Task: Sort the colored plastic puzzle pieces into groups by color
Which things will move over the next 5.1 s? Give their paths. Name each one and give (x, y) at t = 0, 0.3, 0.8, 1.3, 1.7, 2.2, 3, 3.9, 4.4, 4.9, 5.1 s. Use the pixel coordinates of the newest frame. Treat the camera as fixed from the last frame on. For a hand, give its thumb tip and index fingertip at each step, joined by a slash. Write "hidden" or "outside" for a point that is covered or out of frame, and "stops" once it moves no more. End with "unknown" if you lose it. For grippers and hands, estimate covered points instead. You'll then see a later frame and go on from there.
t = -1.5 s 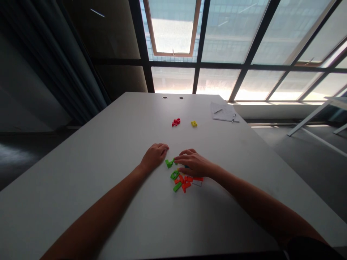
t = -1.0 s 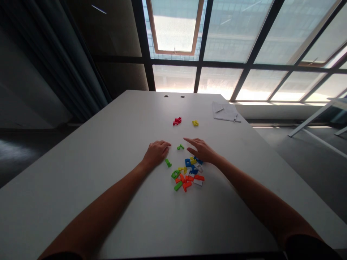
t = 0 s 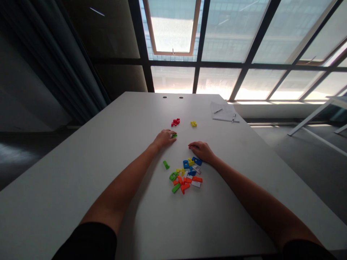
green puzzle piece: (166, 165) (166, 165) (166, 165) (169, 149) (173, 137) stops
left hand: (175, 139)/(176, 134) (176, 138)/(178, 130) (168, 158)/(167, 151) (169, 152)/(169, 147) (172, 141)/(174, 133) (174, 140)/(177, 133) (175, 140)/(179, 132) (178, 140)/(179, 137) (174, 140)/(176, 132) (173, 142)/(173, 131) (167, 145)/(167, 135)
right hand: (190, 148)/(187, 147) (191, 148)/(187, 147) (191, 148)/(187, 147) (192, 148)/(187, 147) (192, 148)/(187, 147) (191, 148)/(187, 147) (191, 148)/(187, 147) (191, 148)/(187, 147) (192, 148)/(188, 147) (192, 148)/(187, 147) (183, 159)/(179, 162)

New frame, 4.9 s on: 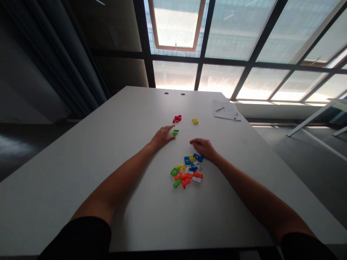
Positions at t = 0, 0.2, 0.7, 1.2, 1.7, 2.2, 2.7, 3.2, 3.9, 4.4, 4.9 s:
green puzzle piece with hole: (175, 171) (175, 171) (175, 156) (181, 135) (179, 133) stops
small blue puzzle piece: (201, 158) (201, 158) (201, 158) (201, 158) (201, 158) (201, 158) (206, 155) (210, 144) (211, 136) (209, 127) (208, 119)
left hand: (175, 138)/(175, 127) (168, 141)/(169, 132) (164, 140)/(165, 135) stops
right hand: (193, 144)/(188, 144) (185, 155)/(180, 157) (180, 156)/(173, 156) (183, 137)/(181, 134) (181, 135)/(179, 133) (195, 145)/(194, 144) (204, 154)/(203, 152) (209, 145)/(209, 143) (210, 142)/(209, 136) (204, 126)/(207, 121) (207, 132)/(206, 130)

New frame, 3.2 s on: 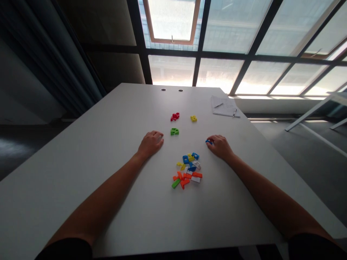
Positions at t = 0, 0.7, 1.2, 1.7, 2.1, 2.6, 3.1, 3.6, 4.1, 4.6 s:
small blue puzzle piece: (208, 142) (209, 133) (208, 124) (206, 116) stops
blue puzzle piece: (195, 155) (195, 155) (195, 155) (195, 155) (195, 156) (211, 129) (210, 116) stops
right hand: (207, 142)/(207, 141) (209, 139)/(208, 133) (202, 123)/(205, 118) (205, 129)/(204, 127) (197, 157)/(193, 154) (213, 129)/(212, 130) (208, 120)/(211, 116) (209, 120)/(210, 116) (206, 125)/(205, 120) (185, 159)/(182, 161)

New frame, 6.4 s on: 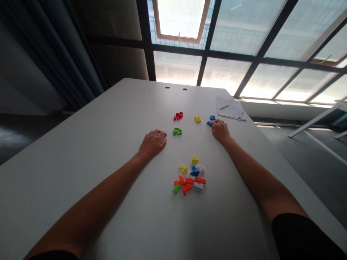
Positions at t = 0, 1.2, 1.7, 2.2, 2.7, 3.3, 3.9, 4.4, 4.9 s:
yellow puzzle piece: (195, 160) (195, 160) (195, 160) (204, 140) (206, 130) (202, 121) stops
angular yellow puzzle pieces: (183, 169) (183, 169) (183, 169) (183, 169) (183, 169) (183, 169) (183, 169) (182, 168) (204, 135)
right hand: (213, 126)/(209, 123) (212, 124)/(215, 118) (199, 154)/(195, 156) (205, 144)/(202, 142) (209, 133)/(204, 131) (204, 126)/(203, 116) (204, 133)/(202, 131) (189, 173)/(182, 172) (207, 140)/(203, 135)

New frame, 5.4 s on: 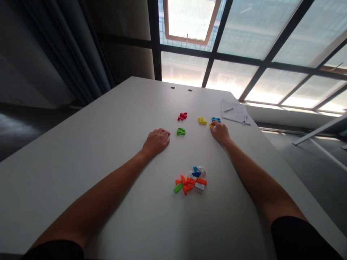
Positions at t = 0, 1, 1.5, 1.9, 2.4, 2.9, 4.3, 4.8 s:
angular yellow puzzle pieces: (211, 125) (204, 119) stops
rounded white puzzle piece: (202, 171) (202, 171) (202, 171) (202, 171) (202, 171) (216, 140) (222, 134) (222, 134)
angular blue puzzle piece: (196, 173) (196, 173) (196, 173) (196, 173) (196, 173) (196, 173) (207, 144) (211, 128)
right hand: (212, 127)/(211, 125) (207, 122)/(204, 118) (206, 120)/(200, 115) (207, 118)/(201, 114) (206, 166)/(203, 169) (218, 142)/(213, 142) (211, 149)/(206, 145) (210, 132)/(210, 132)

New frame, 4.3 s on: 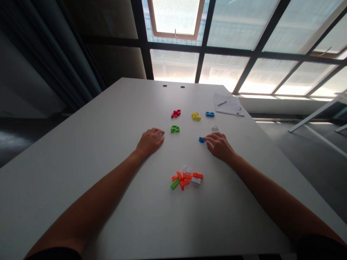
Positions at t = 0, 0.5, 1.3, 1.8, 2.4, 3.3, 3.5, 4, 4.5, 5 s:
angular blue puzzle piece: (202, 139) (205, 123) (207, 115) stops
white puzzle piece: (187, 170) (187, 170) (187, 170) (187, 170) (200, 145) (212, 130) stops
orange puzzle piece: (198, 176) (198, 176) (198, 176) (198, 176) (198, 176) (198, 176) (198, 176) (198, 176) (201, 148) (200, 140)
right hand: (207, 143)/(201, 140) (205, 127)/(205, 127) (210, 120)/(208, 119) (201, 157)/(196, 161) (203, 148)/(200, 150) (215, 136)/(210, 131) (215, 136)/(211, 130) (200, 160)/(200, 161) (200, 149)/(200, 148) (203, 147)/(200, 142)

